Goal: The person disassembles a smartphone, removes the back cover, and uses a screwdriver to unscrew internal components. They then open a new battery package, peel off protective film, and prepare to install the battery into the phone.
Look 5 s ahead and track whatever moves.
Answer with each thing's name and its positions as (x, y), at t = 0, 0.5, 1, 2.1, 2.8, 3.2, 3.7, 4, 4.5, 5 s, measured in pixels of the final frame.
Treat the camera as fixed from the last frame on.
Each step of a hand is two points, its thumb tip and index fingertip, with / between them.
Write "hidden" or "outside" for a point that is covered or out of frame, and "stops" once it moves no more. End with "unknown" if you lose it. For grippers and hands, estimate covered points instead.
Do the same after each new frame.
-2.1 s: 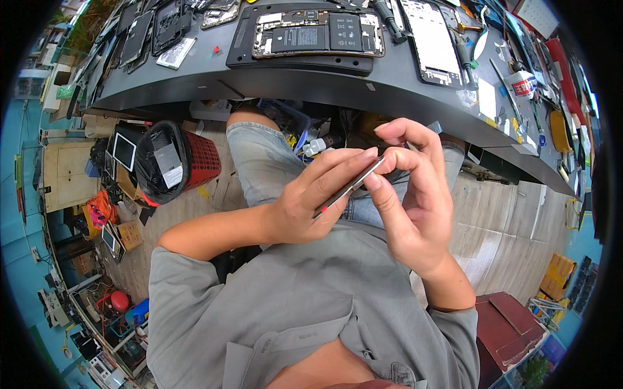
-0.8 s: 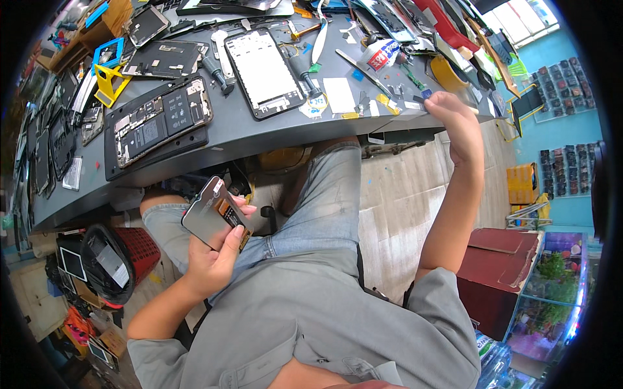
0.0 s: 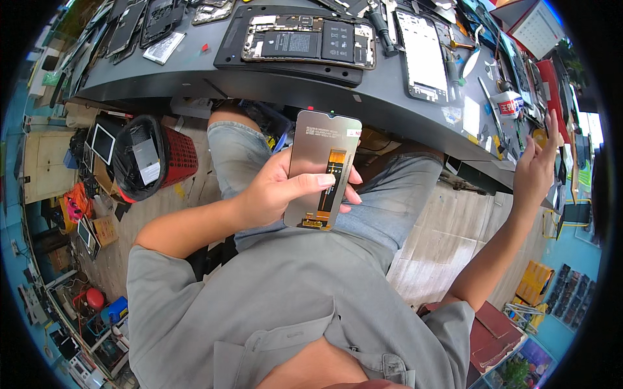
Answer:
phone display panel with orange flex cable: (322, 170) (325, 173) (327, 179) (327, 175) (328, 177) (330, 166) (335, 162) (323, 173) (315, 174) (338, 147)
left hand: (326, 178)/(352, 149) (328, 176)/(354, 168) (334, 186)/(354, 185) (330, 181)/(352, 176) (331, 181)/(353, 182) (331, 182)/(348, 158) (330, 177)/(348, 138) (326, 179)/(344, 170) (314, 166)/(337, 147) (332, 128)/(343, 103)
right hand: (535, 136)/(549, 114) (491, 133)/(492, 119) (357, 151)/(358, 136) (366, 160)/(374, 143) (361, 158)/(368, 149) (362, 154)/(367, 141) (360, 156)/(367, 152) (393, 145)/(397, 143) (388, 157)/(387, 142) (384, 165)/(386, 158)

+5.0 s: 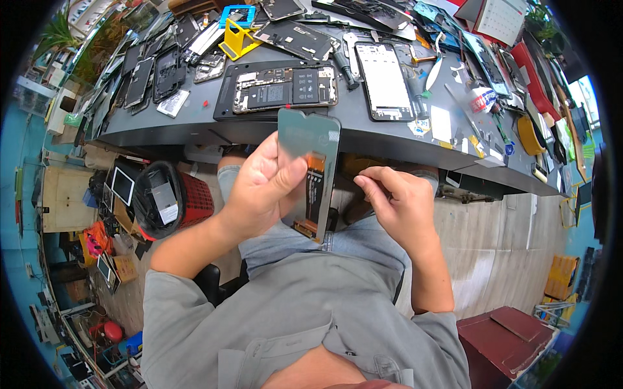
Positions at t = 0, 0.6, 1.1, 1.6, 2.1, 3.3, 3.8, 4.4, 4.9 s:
phone display panel with orange flex cable: (310, 173) (414, 131) (447, 112) (495, 112) (486, 114) (468, 125) (442, 121) (436, 119) (435, 99)
black phone frame with silver inner plate: (384, 81) (384, 81) (384, 81) (384, 81) (397, 72) (407, 69) (397, 67) (399, 72) (412, 86)
left hand: (298, 158)/(312, 137) (408, 107)/(417, 103) (374, 70)/(432, 48) (350, 38)/(420, 66) (346, 45)/(424, 29) (374, 12)/outside (371, 13)/outside (378, 21)/outside (405, 40)/(409, 17)
right hand: (364, 185)/(365, 179) (416, 174)/(406, 127) (440, 161)/(458, 105) (481, 157)/(497, 105) (473, 157)/(488, 109) (449, 172)/(467, 115) (425, 180)/(448, 121) (424, 174)/(443, 116) (425, 153)/(435, 96)

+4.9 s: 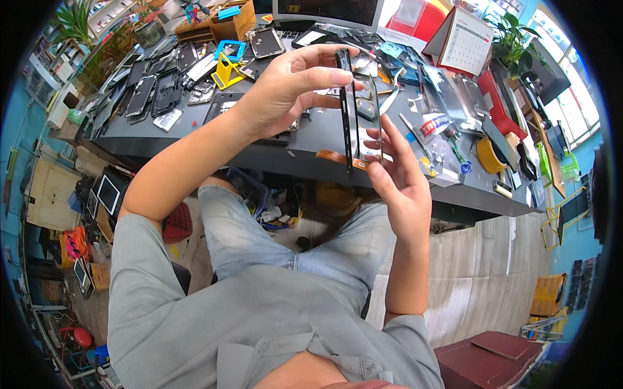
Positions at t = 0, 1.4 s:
phone display panel with orange flex cable: (377, 122) (393, 113)
left hand: (343, 74)/(357, 55) (360, 88)/(350, 65)
right hand: (367, 167)/(379, 120) (375, 146)/(387, 113)

